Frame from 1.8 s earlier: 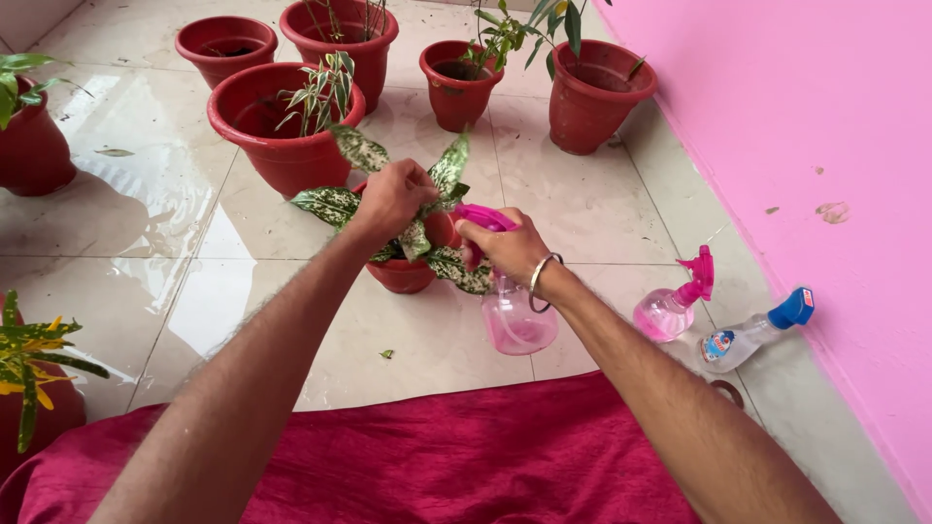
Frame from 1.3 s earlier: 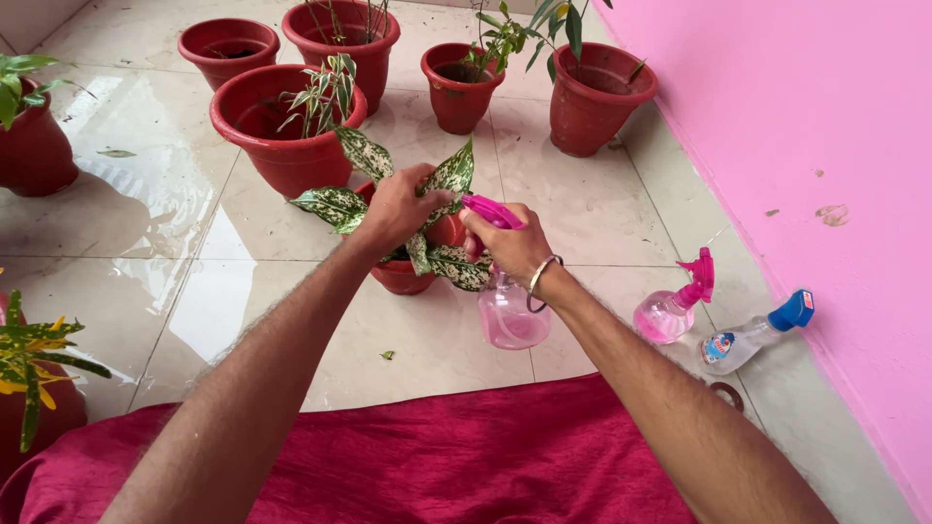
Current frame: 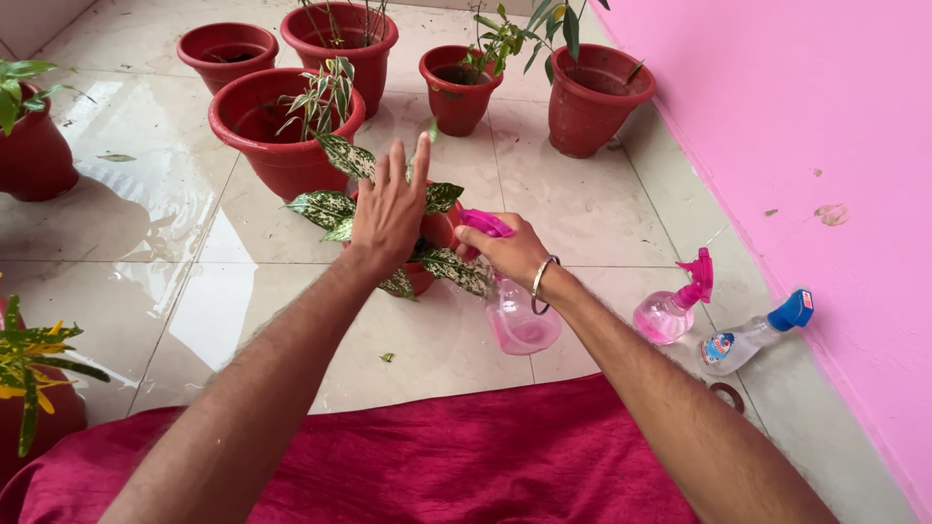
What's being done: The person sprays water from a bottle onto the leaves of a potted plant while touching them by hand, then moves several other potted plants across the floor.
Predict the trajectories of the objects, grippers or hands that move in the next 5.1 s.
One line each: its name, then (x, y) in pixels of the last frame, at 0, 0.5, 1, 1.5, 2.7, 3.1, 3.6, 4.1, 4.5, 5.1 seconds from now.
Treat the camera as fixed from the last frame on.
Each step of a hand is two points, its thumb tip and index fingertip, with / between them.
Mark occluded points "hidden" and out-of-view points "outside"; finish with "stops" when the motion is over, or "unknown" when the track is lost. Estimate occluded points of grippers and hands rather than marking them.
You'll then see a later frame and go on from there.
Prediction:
left hand: (400, 208)/(419, 133) (401, 242)/(392, 233) (411, 257)/(403, 251) (425, 235)/(431, 223) (411, 214)/(426, 206) (409, 208)/(421, 205) (402, 207)/(430, 172) (421, 225)/(352, 149) (415, 228)/(338, 186) (402, 236)/(396, 231)
right hand: (459, 229)/(460, 246) (455, 241)/(454, 255) (458, 252)/(458, 268) (464, 250)/(465, 262) (460, 224)/(458, 245) (453, 235)/(455, 254) (452, 244)/(452, 260) stops

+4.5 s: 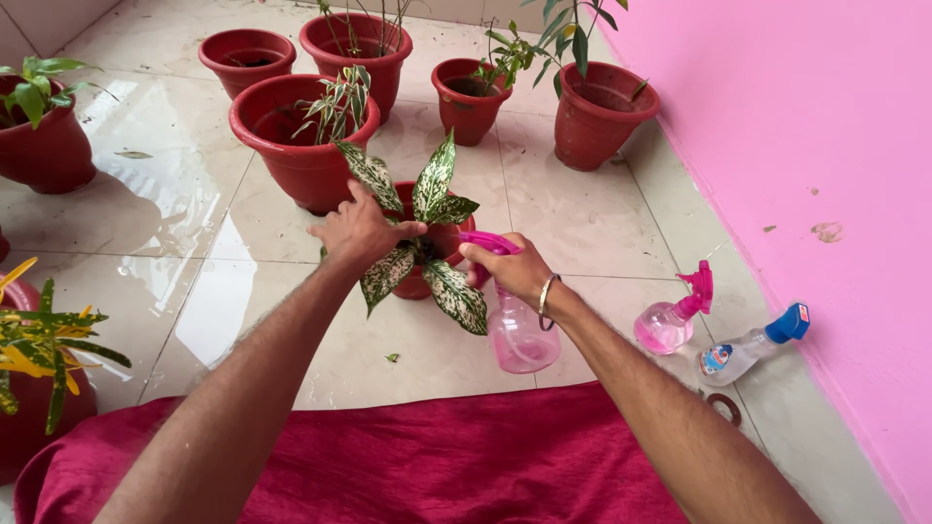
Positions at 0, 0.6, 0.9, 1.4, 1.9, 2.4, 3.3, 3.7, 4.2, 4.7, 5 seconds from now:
clear pink spray bottle with pink trigger: (517, 319) (513, 317) (520, 323) (518, 321) (526, 324) (525, 332) (534, 331) (541, 329) stops
left hand: (427, 232)/(355, 190) (414, 239)/(408, 234) (416, 238)/(403, 227) (420, 235)/(393, 212) (405, 233)/(406, 225) (431, 246)/(398, 254) (432, 217)/(425, 216) (437, 218)/(420, 232) (420, 259)/(420, 265) (453, 262)/(437, 279) (438, 241)/(440, 254)
right hand: (462, 248)/(465, 269) (464, 245)/(463, 265) (463, 251)/(469, 274) (459, 246)/(462, 267) (462, 254)/(465, 272) (461, 262)/(462, 276) (466, 261)/(464, 276) (474, 263)/(471, 273) (485, 268)/(486, 279) (488, 262)/(482, 277) (494, 255)/(490, 273)

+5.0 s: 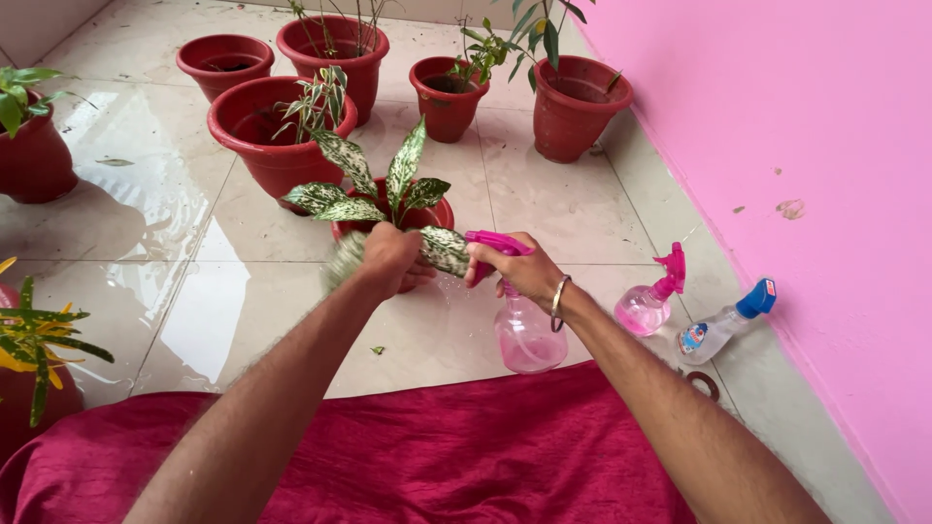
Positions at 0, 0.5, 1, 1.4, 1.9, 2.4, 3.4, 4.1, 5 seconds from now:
left hand: (418, 238)/(421, 250) (426, 219)/(416, 217) (416, 221)/(407, 208) (422, 229)/(405, 206) (426, 231)/(406, 205) (425, 229)/(406, 204) (423, 234)/(408, 206) (426, 219)/(419, 233) (401, 234)/(380, 238)
right hand: (471, 248)/(468, 266) (476, 238)/(463, 238) (470, 241)/(466, 253) (468, 248)/(468, 265) (470, 244)/(469, 260) (478, 239)/(476, 258) (479, 254)/(482, 273) (468, 248)/(473, 272) (462, 235)/(458, 258)

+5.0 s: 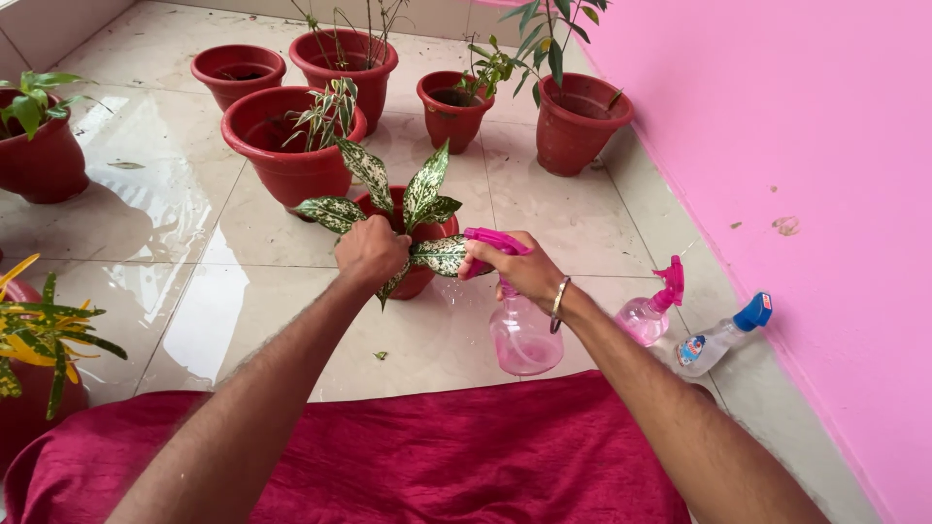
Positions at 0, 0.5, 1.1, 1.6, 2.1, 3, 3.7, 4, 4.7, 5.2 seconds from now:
left hand: (409, 242)/(387, 245) (417, 253)/(409, 233) (427, 239)/(413, 216) (427, 238)/(390, 204) (428, 234)/(380, 201) (427, 229)/(383, 196) (426, 230)/(388, 194) (433, 226)/(407, 205) (396, 184)/(403, 224) (408, 220)/(393, 215)
right hand: (470, 243)/(465, 266) (465, 259)/(461, 275) (465, 253)/(466, 275) (466, 252)/(473, 278) (460, 264)/(468, 287) (468, 255)/(476, 282) (470, 253)/(474, 275) (470, 252)/(466, 268) (464, 256)/(473, 281) (460, 253)/(467, 278)

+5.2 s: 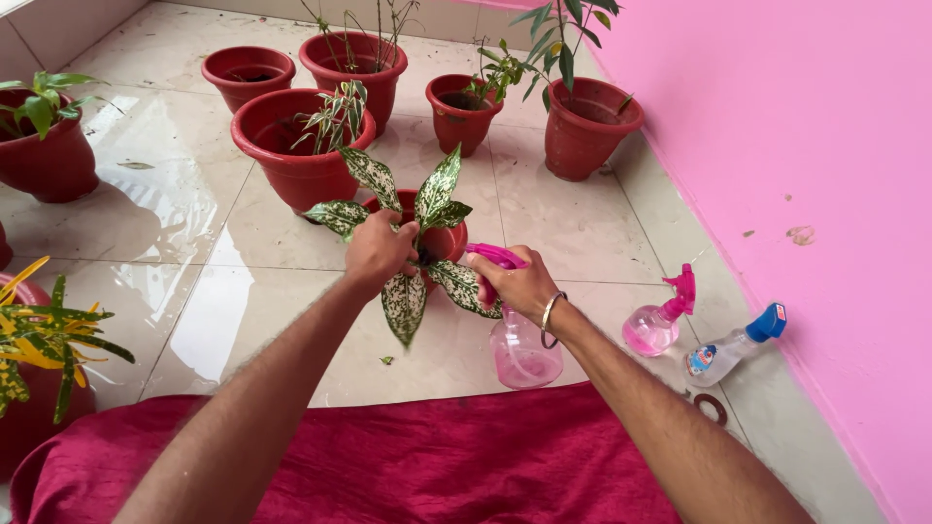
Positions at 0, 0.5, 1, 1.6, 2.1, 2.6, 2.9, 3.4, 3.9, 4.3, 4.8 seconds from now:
clear pink spray bottle with pink trigger: (520, 332) (514, 319) (505, 308) (496, 299) (492, 299) (480, 286) (477, 283) (475, 284) (476, 285) (481, 288) (489, 295)
left hand: (416, 223)/(401, 218) (425, 234)/(412, 231) (426, 221)/(423, 220) (435, 220)/(419, 203) (410, 207)/(408, 184) (416, 218)/(412, 202) (417, 221)/(412, 210) (414, 220)/(409, 206) (413, 223)/(409, 206) (411, 224)/(404, 212) (411, 212)/(410, 189)
right hand: (470, 258)/(476, 283) (466, 243)/(464, 262) (461, 235)/(468, 259) (456, 226)/(452, 242) (446, 232)/(443, 243) (438, 218)/(436, 230) (440, 216)/(443, 240) (435, 217)/(440, 240) (432, 220)/(437, 242) (436, 222)/(437, 239) (453, 223)/(462, 229)

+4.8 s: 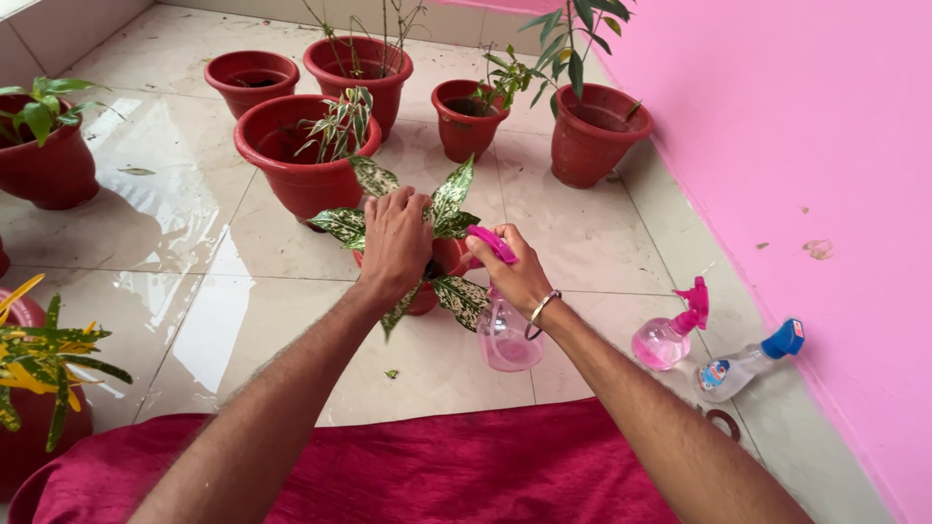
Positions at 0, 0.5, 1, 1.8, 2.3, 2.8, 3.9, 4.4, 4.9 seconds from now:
clear pink spray bottle with pink trigger: (507, 313) (554, 317) (591, 313) (631, 324) (625, 332) stops
round pink spray bottle with pink liquid: (670, 335) (670, 335) (670, 335) (670, 335) (670, 335) (665, 336) (661, 339) (706, 320) (620, 277)
left hand: (427, 225)/(426, 202) (496, 249)/(496, 237) (553, 267)/(554, 255) (606, 290)/(605, 281) (622, 316)/(623, 296) (657, 311)/(660, 296) (663, 299)/(664, 285) (678, 284)/(684, 237) (646, 212)/(682, 178)
right hand: (471, 238)/(479, 243) (527, 251)/(532, 255) (610, 262)/(611, 276) (653, 288)/(656, 304) (664, 289)/(669, 307) (694, 310)/(704, 340) (697, 316)/(711, 316) (758, 287)/(772, 289) (674, 224)/(675, 216)

